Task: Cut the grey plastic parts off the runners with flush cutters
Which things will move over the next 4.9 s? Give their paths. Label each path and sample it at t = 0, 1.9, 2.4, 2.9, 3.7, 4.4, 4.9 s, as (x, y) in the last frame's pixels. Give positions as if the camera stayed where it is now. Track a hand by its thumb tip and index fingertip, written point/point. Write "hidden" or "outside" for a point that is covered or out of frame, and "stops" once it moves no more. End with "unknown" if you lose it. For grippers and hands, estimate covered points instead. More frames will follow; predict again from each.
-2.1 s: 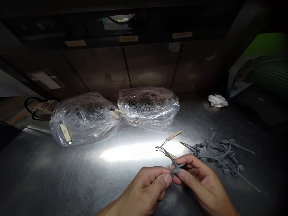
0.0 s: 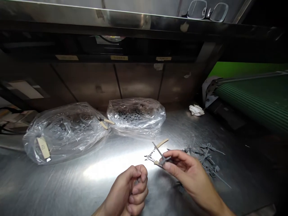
grey plastic runner: (162, 158) outside (281, 141) (168, 205) (168, 190) (167, 186) (166, 188)
handful of small grey plastic parts: hidden hidden (167, 189) hidden hidden (143, 199) (144, 199)
right hand: (166, 164)/(164, 157) outside unknown

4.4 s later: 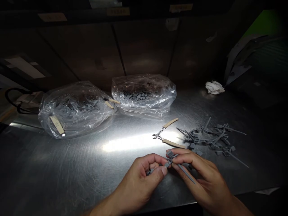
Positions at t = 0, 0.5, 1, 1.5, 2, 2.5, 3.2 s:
grey plastic runner: (175, 162) (173, 163) (235, 142) (199, 155) (189, 157) (187, 159) (183, 160)
handful of small grey plastic parts: (150, 172) (151, 172) (158, 191) (153, 171) (163, 168) (161, 162) (162, 159)
left hand: (169, 167)/(170, 170) (171, 169)/(168, 172) (186, 210)/(173, 209) (165, 159)/(167, 162) (169, 173)/(165, 166) (163, 162)/(165, 160) (163, 157)/(167, 157)
right hand: (177, 165)/(172, 163) (181, 169)/(171, 167) (222, 144)/(227, 137) (208, 151)/(193, 150) (192, 157)/(183, 155) (188, 156)/(181, 156) (185, 160)/(178, 159)

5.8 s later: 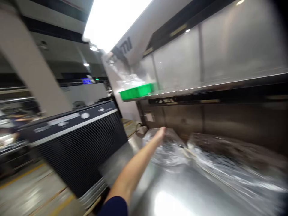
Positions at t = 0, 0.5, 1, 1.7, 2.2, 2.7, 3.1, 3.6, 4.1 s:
grey plastic runner: hidden hidden outside outside (232, 208) (227, 204) (226, 201) (232, 208) (235, 213)

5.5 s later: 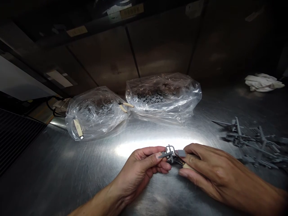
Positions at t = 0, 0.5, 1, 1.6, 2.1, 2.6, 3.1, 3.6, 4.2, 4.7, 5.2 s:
flush cutters with cream handles: (182, 163) (190, 163) (200, 153) (210, 178) (210, 172) (208, 174) (208, 176) (207, 177) (205, 176) hidden outside
grey plastic runner: (170, 154) (172, 150) (174, 145) (170, 156) (166, 153) (172, 155) (176, 160) (178, 163) (178, 162) (175, 160) (174, 161)
small grey plastic tabs: hidden (163, 154) hidden hidden hidden hidden hidden hidden hidden (171, 164) hidden
left hand: (167, 156)/(167, 151) (166, 154)/(167, 150) (167, 155)/(165, 158) (176, 165)/(177, 163) (173, 157)/(173, 160) (177, 164)/(177, 161) (175, 165)/(174, 162) (177, 165)/(176, 164) (176, 164)/(174, 162) (176, 162)/(174, 158) unknown
right hand: (184, 170)/(187, 172) (188, 168)/(182, 163) (190, 153)/(187, 147) (179, 166)/(179, 166) (195, 171)/(186, 171) (197, 177)/(184, 175) (196, 175)/(185, 175) (196, 178)/(188, 182) (196, 176)/(186, 178) (217, 164)/(209, 162) (277, 146)/(265, 140)

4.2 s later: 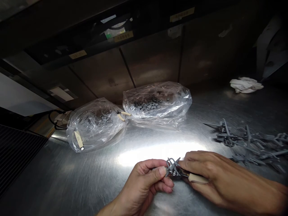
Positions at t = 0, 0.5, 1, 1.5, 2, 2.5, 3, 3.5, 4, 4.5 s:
flush cutters with cream handles: (188, 175) (207, 162) (260, 137) (245, 142) (186, 158) (183, 173) (182, 166) (188, 159) (182, 173) (179, 172)
grey plastic runner: (173, 166) (172, 165) (170, 168) (168, 170) (166, 173) stops
grey plastic runner: hidden hidden (246, 152) (222, 164) (164, 181) (167, 178) (178, 189) (183, 184) (159, 156) (157, 156)
right hand: (191, 178)/(182, 181) (205, 164)/(199, 163) (256, 144)/(248, 139) (223, 146)/(234, 155) (174, 163)/(178, 169) (186, 176)/(173, 177) (181, 172)/(175, 173) (182, 168)/(179, 167) (186, 179)/(177, 175) (181, 177)/(177, 178)

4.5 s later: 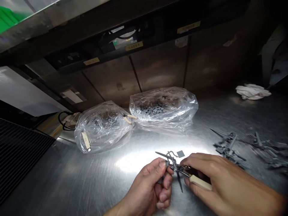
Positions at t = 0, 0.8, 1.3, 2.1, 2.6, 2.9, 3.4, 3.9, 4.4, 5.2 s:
grey plastic runner: (170, 157) (172, 165) (172, 166) (174, 163) (172, 173) (174, 178) (178, 192) stops
small grey plastic tabs: hidden hidden hidden (159, 180) (165, 166) (167, 167) (167, 168) (168, 168) stops
left hand: (168, 161)/(169, 172) (170, 166)/(169, 177) (171, 168)/(170, 178) (166, 163)/(168, 175) (166, 162)/(166, 176) (167, 164)/(166, 183) (168, 163)/(167, 179) stops
right hand: (191, 181)/(187, 182) (194, 181)/(188, 181) (194, 181)/(187, 181) (192, 174)/(188, 179) (193, 170)/(183, 170) (193, 171)/(179, 168) (193, 175)/(178, 172) (196, 169)/(177, 165) (196, 171)/(178, 167) (198, 169)/(182, 168)

